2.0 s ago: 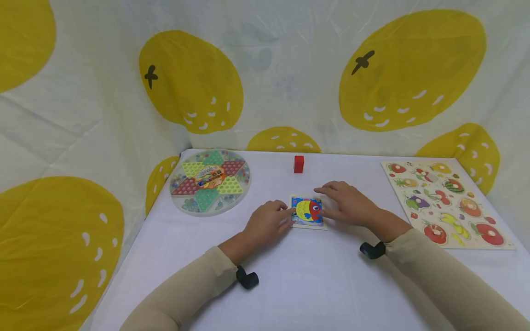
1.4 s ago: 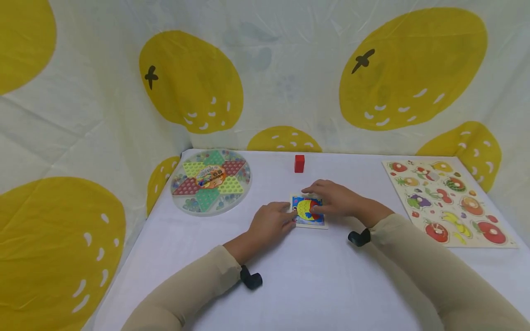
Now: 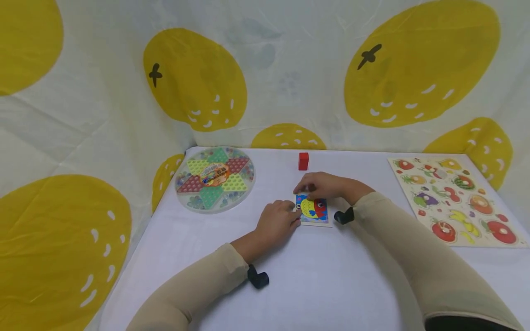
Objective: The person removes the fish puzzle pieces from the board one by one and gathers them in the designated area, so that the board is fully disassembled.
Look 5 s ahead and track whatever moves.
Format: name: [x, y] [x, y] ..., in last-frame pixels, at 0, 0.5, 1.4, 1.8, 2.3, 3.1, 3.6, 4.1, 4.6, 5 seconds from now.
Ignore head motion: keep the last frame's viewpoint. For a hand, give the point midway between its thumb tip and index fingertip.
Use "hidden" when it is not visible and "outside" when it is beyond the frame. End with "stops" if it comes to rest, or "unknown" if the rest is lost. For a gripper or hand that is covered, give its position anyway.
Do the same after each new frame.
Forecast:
blue and yellow corner puzzle piece: [301, 199] [301, 198] [301, 198] [301, 198] [301, 198] [316, 186] [338, 195] [339, 198] stops
right hand: [306, 197] [306, 197] [306, 197] [306, 197] [306, 197] [321, 185] [344, 193] [343, 196] [342, 196] [336, 192]

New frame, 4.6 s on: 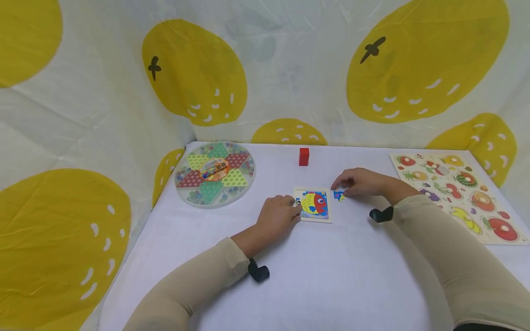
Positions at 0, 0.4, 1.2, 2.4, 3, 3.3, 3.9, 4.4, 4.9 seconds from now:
left hand: [306, 215] [306, 216] [309, 215] [318, 219] stops
right hand: [343, 193] [336, 188] [318, 196] stops

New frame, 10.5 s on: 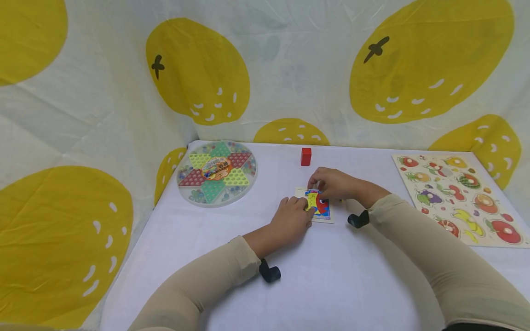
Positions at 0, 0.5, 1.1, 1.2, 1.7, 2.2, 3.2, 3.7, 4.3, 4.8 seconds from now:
yellow, blue and red edge puzzle piece: [313, 194] [313, 194] [313, 194] [313, 194] [313, 194] [314, 193] [356, 194] [360, 196] stops
right hand: [318, 195] [319, 195] [319, 195] [319, 195] [319, 194] [319, 194] [364, 194] [367, 195] [355, 190] [340, 190]

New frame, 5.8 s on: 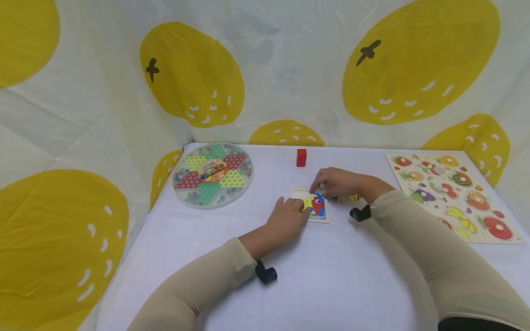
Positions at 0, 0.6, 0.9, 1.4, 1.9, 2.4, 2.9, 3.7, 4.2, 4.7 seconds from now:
left hand: [312, 220] [312, 220] [312, 219] [326, 222] [329, 222] [330, 221] [330, 223] [331, 222] [328, 221] [327, 219]

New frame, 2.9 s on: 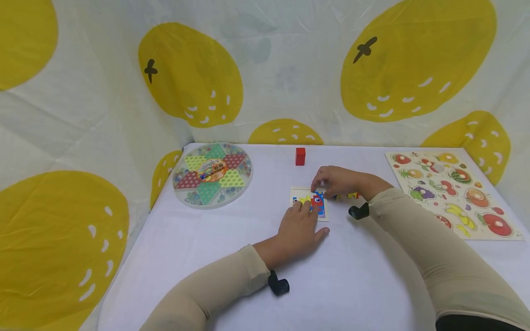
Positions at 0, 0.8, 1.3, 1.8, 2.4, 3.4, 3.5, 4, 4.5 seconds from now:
blue and red corner puzzle piece: [319, 195] [319, 195] [319, 194] [318, 195] [318, 193] [318, 192] [318, 192] [319, 192] [354, 191]
right hand: [323, 196] [323, 197] [322, 196] [323, 197] [323, 195] [323, 193] [323, 192] [324, 189] [357, 184]

